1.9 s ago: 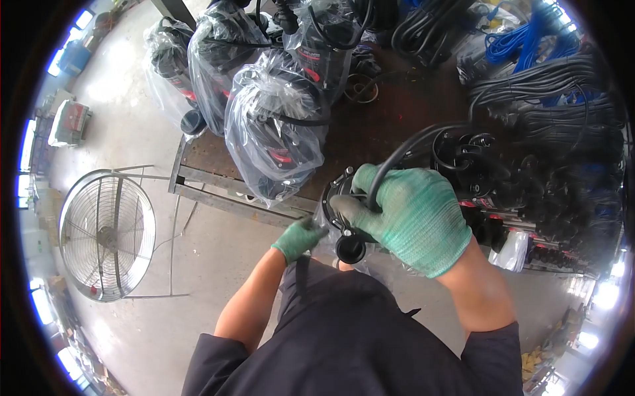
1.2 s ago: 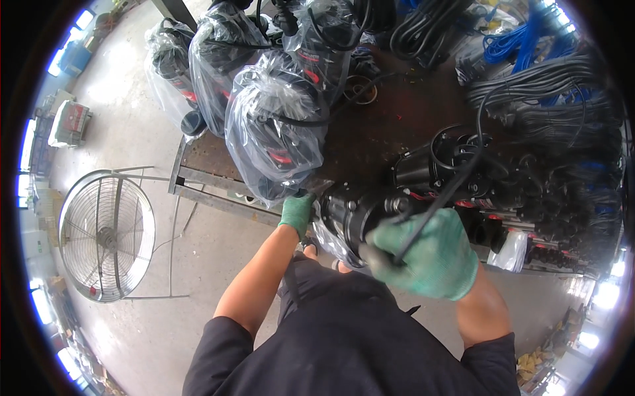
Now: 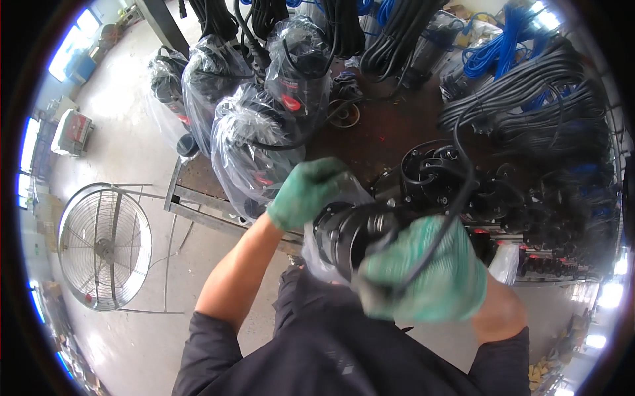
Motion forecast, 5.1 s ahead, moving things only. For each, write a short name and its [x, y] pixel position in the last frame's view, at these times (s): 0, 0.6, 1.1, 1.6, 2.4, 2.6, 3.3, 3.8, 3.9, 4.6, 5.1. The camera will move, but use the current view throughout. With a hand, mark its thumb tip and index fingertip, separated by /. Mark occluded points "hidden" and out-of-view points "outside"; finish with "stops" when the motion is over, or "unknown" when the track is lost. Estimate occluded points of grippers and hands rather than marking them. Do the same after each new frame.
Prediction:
black submersible pump with red label: [352, 238] [344, 224] [364, 216] [350, 220] [350, 220] [350, 220] [350, 220] [361, 224] [362, 221] [350, 220] [355, 217]
clear plastic bag: [327, 233] [330, 246] [388, 198] [325, 201] [351, 241] [348, 226] [346, 226] [359, 232] [363, 226] [354, 220] [350, 222]
left hand: [346, 181]/[347, 179] [303, 197]/[306, 191] [426, 27]/[421, 59] [268, 147]/[269, 110] [435, 206]/[467, 173] [384, 131]/[408, 123] [291, 190]/[324, 138] [339, 211]/[382, 200] [352, 212]/[391, 193] [340, 230]/[369, 199] [343, 201]/[360, 194]
right hand: [368, 273]/[382, 279] [345, 198]/[349, 198] [346, 195]/[359, 195] [407, 204]/[412, 169] [432, 265]/[428, 246] [424, 260]/[409, 233] [374, 214]/[374, 202] [381, 250]/[405, 210] [378, 254]/[379, 224] [390, 200]/[372, 197] [372, 215]/[396, 195]

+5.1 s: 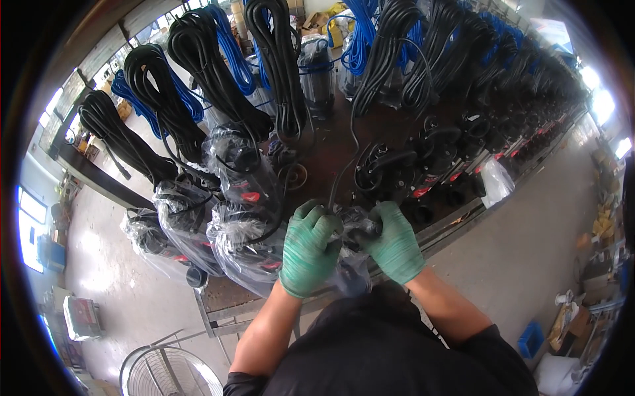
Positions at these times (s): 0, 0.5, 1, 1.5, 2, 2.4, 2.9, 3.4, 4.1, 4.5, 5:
black submersible pump with red label: [352, 243] [344, 244] [313, 235] [313, 189] [272, 178] [309, 181] stops
clear plastic bag: [350, 247] [346, 253] [316, 238] [317, 191] [274, 185] [309, 181] stops
clear plastic bag: hidden hidden hidden hidden [488, 183] [496, 175] [552, 149] [511, 205] [488, 193] [492, 202] [485, 205]
left hand: [333, 237]/[338, 225] [322, 233]/[339, 204] [297, 208]/[308, 191] [280, 155]/[284, 141] [234, 172]/[240, 148] [268, 190]/[251, 168] [467, 222]/[455, 210] [489, 200]/[487, 195] [487, 207]/[468, 186] [464, 219]/[458, 216] [470, 225]/[457, 203]
right hand: [360, 232]/[365, 207] [345, 229]/[346, 207] [345, 256]/[330, 263] [356, 260]/[350, 249] [497, 177]/[499, 173] [504, 156]/[503, 154] [564, 153]/[564, 150] [548, 189]/[541, 191] [472, 222]/[476, 200] [467, 224]/[473, 209] [462, 236]/[461, 223]

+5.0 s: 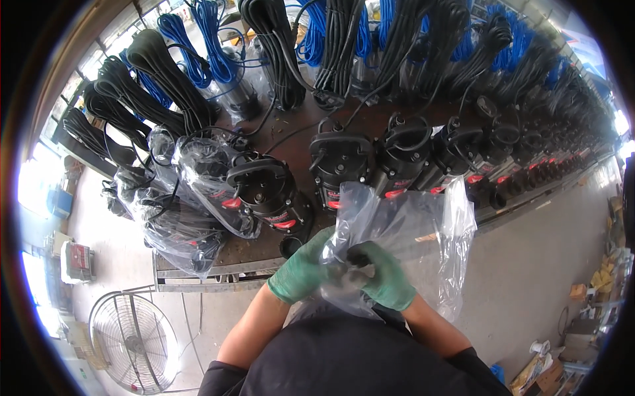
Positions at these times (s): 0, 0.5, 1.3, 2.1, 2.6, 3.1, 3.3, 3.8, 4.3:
black submersible pump with red label: [271, 195] [271, 195] [271, 195] [271, 195] [259, 215] [263, 205] [288, 188] [270, 199] [254, 238]
clear plastic bag: [402, 243] [396, 239] [362, 253] [345, 269] [319, 283] [316, 297] [319, 286] [324, 286] [297, 292]
left hand: [344, 265]/[347, 232] [328, 267]/[337, 264] [281, 256]/[286, 248] [297, 287]/[294, 279] [283, 279]/[281, 283] [294, 278]/[292, 280] [301, 258]/[303, 256] [292, 232]/[294, 236] [281, 264]/[285, 264]
right hand: [350, 272]/[352, 256] [351, 265]/[355, 258] [377, 238]/[369, 233] [339, 248]/[341, 242] [243, 207]/[235, 188] [235, 163]/[239, 150] [248, 129]/[257, 116] [234, 154]/[249, 138] [244, 226]/[235, 211]

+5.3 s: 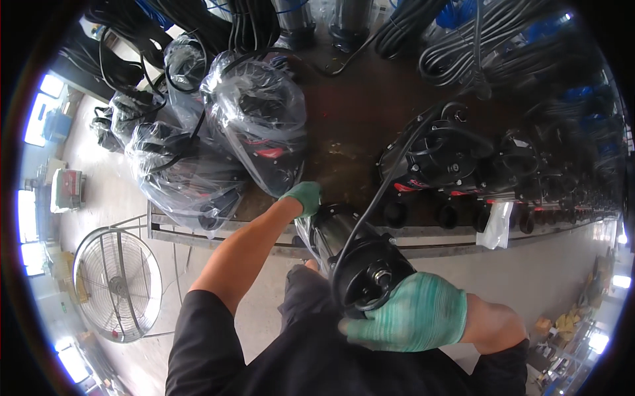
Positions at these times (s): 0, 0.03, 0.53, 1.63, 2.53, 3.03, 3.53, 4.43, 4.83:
black submersible pump with red label: [357, 257] [358, 255] [356, 250] [337, 195] [337, 195] [337, 195] [337, 195] [324, 225] [343, 214]
clear plastic bag: [308, 236] [309, 235] [319, 233] [314, 212] [310, 193] [330, 204] [323, 213] [318, 227] [342, 218]
left hand: [314, 203]/[317, 195] [315, 203]/[318, 194] [328, 185]/[329, 180] [235, 74]/[255, 76] [236, 153]/[241, 110] [272, 204]/[284, 196] [292, 146]/[303, 121] [264, 213]/[290, 177] [336, 209]/[351, 188]
right hand: [365, 337]/[347, 329] [363, 336]/[346, 327] [354, 321]/[354, 314] [345, 155]/[341, 147] [466, 159]/[462, 140] [386, 118]/[380, 113] [386, 236]/[377, 218] [361, 205]/[354, 192] [324, 253]/[344, 216]

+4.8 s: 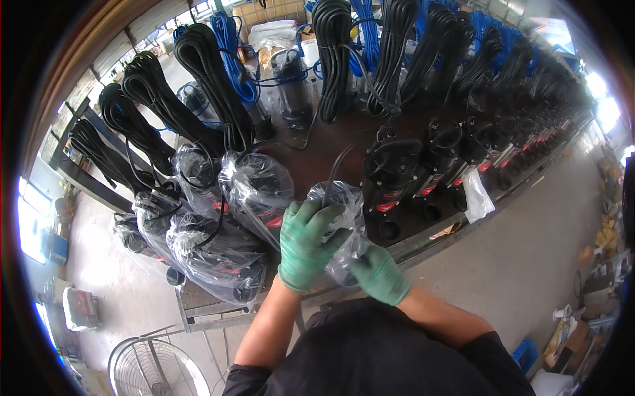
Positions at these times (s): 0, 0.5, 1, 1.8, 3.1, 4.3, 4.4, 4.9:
black submersible pump with red label: [339, 230] [338, 231] [341, 227] [336, 228] [298, 193] [319, 188] stops
clear plastic bag: [340, 233] [337, 234] [340, 234] [334, 235] [298, 199] [323, 193] [324, 183] [324, 183]
clear plastic bag: hidden hidden hidden hidden [464, 198] [542, 112] [527, 98] [452, 180]
left hand: [334, 230]/[335, 208] [334, 230]/[331, 201] [331, 219]/[331, 188] [321, 209]/[331, 191] [261, 156]/[263, 143] [287, 149]/[292, 134] [300, 150]/[305, 127] [412, 211]/[414, 208]
right hand: [340, 264]/[341, 233] [343, 233]/[337, 217] [345, 221]/[346, 215] [353, 233]/[358, 219] [467, 191]/[464, 183] [559, 87]/[556, 79] [525, 122]/[522, 108] [417, 244]/[418, 232]

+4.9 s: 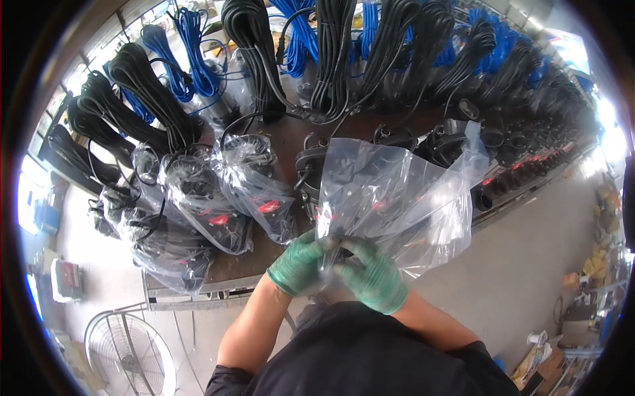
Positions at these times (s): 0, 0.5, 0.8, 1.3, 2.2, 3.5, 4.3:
black submersible pump with red label: [316, 180] [316, 180] [316, 180] [316, 180] [316, 180] [318, 195] [318, 204]
clear plastic bag: [397, 203] [413, 214] [415, 218] [416, 239] [379, 260] [348, 282] [357, 297]
left hand: [330, 237]/[346, 229] [343, 250]/[345, 252] [347, 255]/[343, 255] [346, 269]/[346, 261] [314, 263]/[315, 259] [306, 265]/[302, 273] [322, 268]/[321, 271]
right hand: [340, 270]/[339, 259] [356, 288]/[353, 279] [363, 275]/[363, 265] [376, 264]/[376, 258] [407, 253]/[401, 253] [316, 189]/[305, 151] [299, 147]/[313, 146]

